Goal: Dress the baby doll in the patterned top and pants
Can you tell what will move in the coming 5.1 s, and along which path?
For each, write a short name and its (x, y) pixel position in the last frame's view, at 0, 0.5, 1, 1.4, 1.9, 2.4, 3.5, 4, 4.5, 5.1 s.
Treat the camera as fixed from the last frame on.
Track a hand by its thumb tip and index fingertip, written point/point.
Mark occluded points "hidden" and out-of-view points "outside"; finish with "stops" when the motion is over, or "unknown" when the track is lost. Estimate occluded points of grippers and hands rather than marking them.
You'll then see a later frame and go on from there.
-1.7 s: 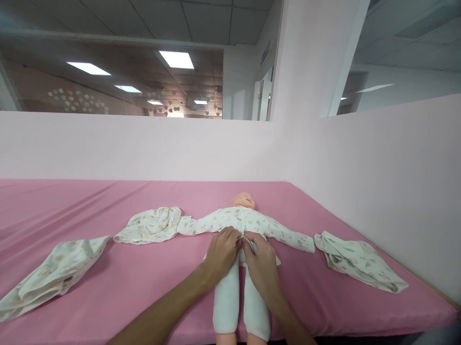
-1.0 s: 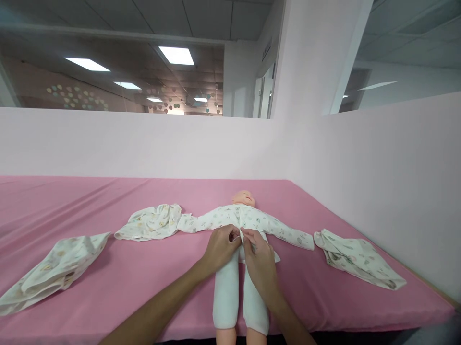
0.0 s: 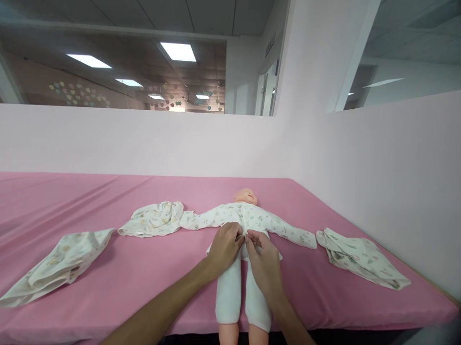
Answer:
green-patterned baby top: (245, 216) (241, 217) (238, 216) (240, 217) (241, 217) (236, 216) (240, 210) (251, 207) stops
green-patterned baby pants: (361, 257) (361, 257) (361, 257) (361, 257) (361, 257) (361, 257) (361, 257) (361, 257) (361, 257) (371, 261)
left hand: (241, 233)/(239, 239) (242, 235)/(242, 239) (239, 233)/(241, 239) (239, 230)/(239, 236) (240, 231)/(238, 238) (241, 230)/(241, 237) (220, 215)/(220, 220) (220, 215)/(220, 215) (222, 233)/(225, 234) (220, 226)/(218, 234)
right hand: (249, 236)/(246, 232) (252, 234)/(250, 231) (249, 234)/(246, 227) (249, 234)/(245, 234) (251, 231)/(249, 237) (248, 238)/(245, 236) (267, 216)/(269, 224) (270, 215)/(270, 217) (268, 236)/(267, 238) (309, 242)/(313, 243)

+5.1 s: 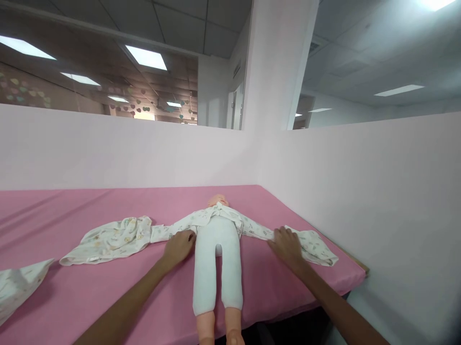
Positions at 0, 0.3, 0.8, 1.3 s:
green-patterned baby pants: (313, 246) (291, 238) (259, 268) (262, 280)
left hand: (193, 236)/(191, 244) (207, 231)/(203, 243) (249, 242)/(251, 216) (263, 280)/(248, 221)
right hand: (272, 239)/(275, 239) (294, 239)/(296, 245) (266, 238)/(256, 234) (260, 233)/(256, 237)

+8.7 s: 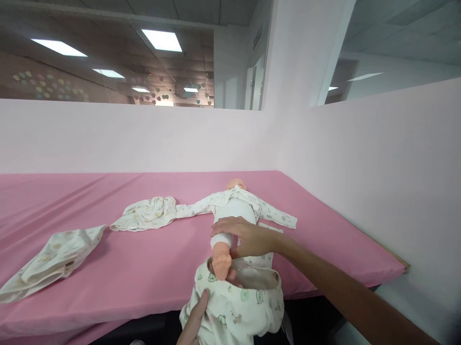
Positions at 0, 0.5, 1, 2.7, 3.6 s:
green-patterned baby pants: hidden hidden (215, 308) (245, 279) (232, 262)

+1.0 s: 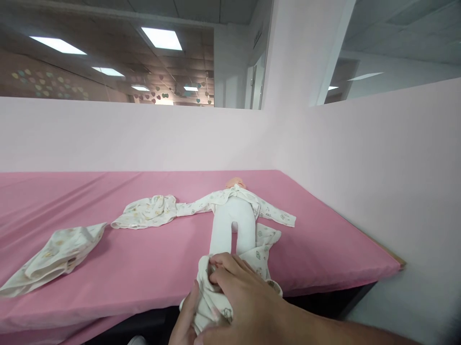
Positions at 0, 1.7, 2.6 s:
green-patterned baby pants: (215, 302) (244, 275) (232, 258)
left hand: (201, 281)/(216, 267) (208, 277)/(204, 266) (186, 259)/(188, 248)
right hand: outside/(212, 299) (232, 256)/(227, 253) (252, 255)/(245, 234)

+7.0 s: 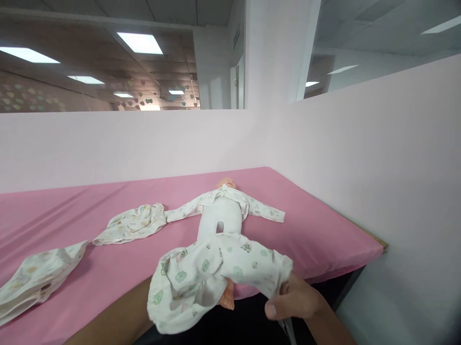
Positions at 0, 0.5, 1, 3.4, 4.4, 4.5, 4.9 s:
green-patterned baby pants: (220, 266) (220, 273) (235, 270) (241, 294) (248, 281) (243, 278) (243, 271)
right hand: (266, 312)/(240, 281) (236, 272)/(232, 266) (256, 243)/(242, 240) (255, 262)/(238, 266) (246, 268)/(237, 262) (244, 268)/(238, 269) (244, 284)/(227, 295)

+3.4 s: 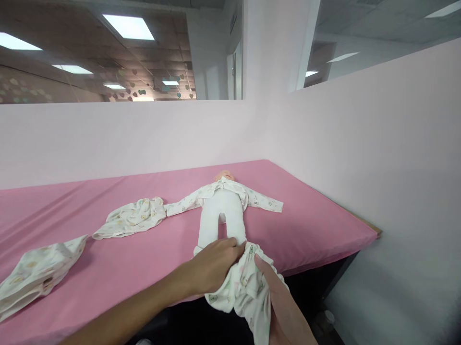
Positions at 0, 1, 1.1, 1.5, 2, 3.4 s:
green-patterned baby pants: (243, 282) (249, 269) (245, 267) (245, 260) (227, 250) (221, 240)
left hand: (231, 261)/(240, 268) (241, 274)/(249, 280) (235, 267)/(243, 278) (229, 266)/(242, 262) (222, 257)/(220, 248) (196, 214)/(187, 225)
right hand: (257, 251)/(240, 255) (248, 257)/(238, 252) (246, 257)/(240, 258) (246, 272)/(230, 283) (252, 262)/(246, 261) (240, 200)/(252, 210)

